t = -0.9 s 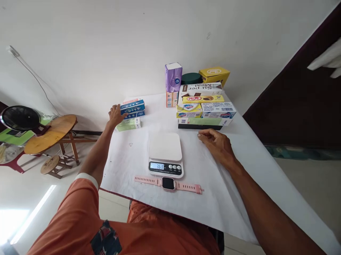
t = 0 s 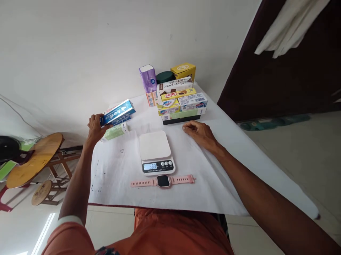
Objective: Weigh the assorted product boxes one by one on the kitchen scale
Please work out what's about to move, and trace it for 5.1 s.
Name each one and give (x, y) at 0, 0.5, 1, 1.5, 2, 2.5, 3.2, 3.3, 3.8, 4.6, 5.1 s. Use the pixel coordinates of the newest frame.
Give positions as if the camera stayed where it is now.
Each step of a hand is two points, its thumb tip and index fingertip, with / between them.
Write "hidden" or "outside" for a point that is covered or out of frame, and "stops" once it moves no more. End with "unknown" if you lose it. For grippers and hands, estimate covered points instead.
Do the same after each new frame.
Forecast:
long blue toothpaste box: (116, 115) (155, 143) (177, 134) (209, 121) (197, 125) stops
light green toothpaste box: (116, 132) (116, 132) (116, 132) (116, 132) (116, 132) (117, 132) (161, 141) (163, 144) (163, 143) (202, 114) (197, 118)
left hand: (110, 126)/(105, 117) (142, 151)/(140, 139) (165, 141)/(163, 130) (198, 128)/(196, 120) (142, 118)/(141, 111) (120, 136)/(115, 129) (156, 151)/(155, 135) (158, 154)/(159, 138) (156, 153)/(157, 139) (192, 126)/(191, 109) (116, 122)/(109, 114)
right hand: (184, 129)/(183, 129) (184, 128)/(184, 130) (227, 103)/(224, 107) (284, 88)/(269, 95) (182, 134)/(191, 142) (174, 140)/(185, 147) (180, 140)/(187, 146) (181, 141)/(190, 146) (183, 143)/(193, 148) (186, 143)/(198, 149) (182, 142)/(196, 148)

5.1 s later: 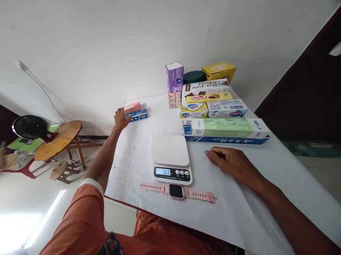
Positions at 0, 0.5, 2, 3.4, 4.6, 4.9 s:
long pink toothpaste box: (134, 108) (132, 107) (177, 148) (228, 116) stops
blue toothpaste box: (136, 116) (136, 116) (136, 116) (134, 116) (173, 147) (176, 148)
left hand: (132, 117)/(126, 108) (134, 112)/(129, 108) (169, 155)/(167, 142) (129, 125)/(124, 118) (155, 153)/(157, 133) (163, 153)/(166, 140)
right hand: (204, 151)/(221, 162) (206, 149)/(223, 160) (212, 151)/(224, 161) (205, 148)/(220, 162) (211, 150)/(223, 161) (211, 149)/(223, 161)

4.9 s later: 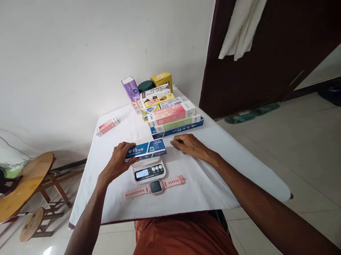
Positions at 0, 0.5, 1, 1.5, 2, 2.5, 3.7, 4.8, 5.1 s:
blue toothpaste box: (144, 150) (153, 99) (160, 96) (156, 98) (156, 98) (156, 98) (156, 98) (158, 94) (138, 89)
pink and white toothpaste box: (108, 126) (108, 126) (108, 126) (109, 127) (109, 127) (124, 135) (158, 113) (165, 107) (165, 107)
left hand: (137, 158)/(137, 146) (145, 110)/(141, 101) (156, 104)/(148, 95) (110, 133)/(108, 126) (109, 132)/(107, 128) (123, 144)/(119, 134) (154, 125)/(149, 111) (152, 103)/(150, 98) (134, 100)/(129, 94)

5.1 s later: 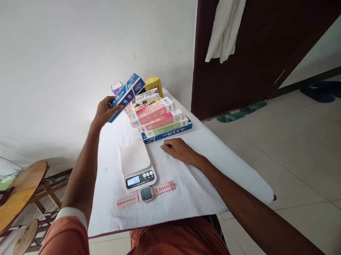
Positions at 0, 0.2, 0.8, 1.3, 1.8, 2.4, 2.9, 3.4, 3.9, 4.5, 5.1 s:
blue toothpaste box: (126, 96) (109, 117) (133, 159) (134, 161) (95, 137) (97, 136) (92, 141) stops
pink and white toothpaste box: (152, 113) (152, 113) (152, 113) (152, 113) (152, 113) (152, 113) (153, 112) (134, 122) (132, 158) (117, 154) (96, 145)
left hand: (122, 107)/(118, 101) (106, 128)/(99, 119) (128, 169)/(126, 156) (129, 172)/(128, 155) (91, 145)/(89, 138) (101, 138)/(95, 134) (151, 120)/(145, 108) (133, 133)/(125, 120) (128, 167)/(125, 154) (115, 160)/(112, 150) (94, 149)/(92, 142)
right hand: (161, 146)/(172, 150) (161, 147)/(171, 151) (159, 148)/(169, 155) (157, 150)/(169, 156) (156, 149)/(169, 156) (160, 148)/(170, 153) (160, 148)/(170, 153) (160, 147)/(170, 153) (159, 148)/(169, 154) stops

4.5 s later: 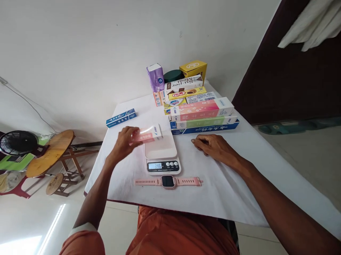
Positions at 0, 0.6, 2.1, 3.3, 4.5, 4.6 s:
pink and white toothpaste box: (145, 135) (121, 124) (120, 113) stops
small yellow soap box: (175, 103) (175, 103) (175, 103) hidden (165, 104) (155, 110)
left hand: (141, 141)/(139, 130) (118, 127)/(117, 120) (144, 112)/(140, 97) (194, 117)/(188, 104) (161, 113)/(162, 103) (152, 119)/(151, 109)

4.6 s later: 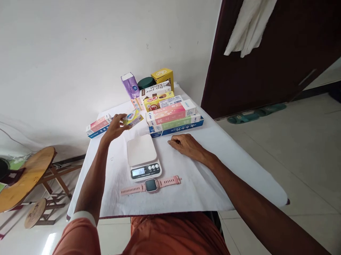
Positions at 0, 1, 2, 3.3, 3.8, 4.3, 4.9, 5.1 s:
small yellow soap box: (132, 118) (125, 133) (104, 116) stops
small white soap box: (171, 101) (171, 101) (171, 101) (173, 100) (162, 89) (135, 144) (138, 145) (138, 146)
left hand: (131, 127)/(129, 117) (124, 138)/(122, 129) (109, 117)/(100, 106) (160, 106)/(180, 90) (156, 104)/(162, 75) (124, 156)/(134, 138) (141, 153)/(135, 143) (141, 153)/(136, 145)

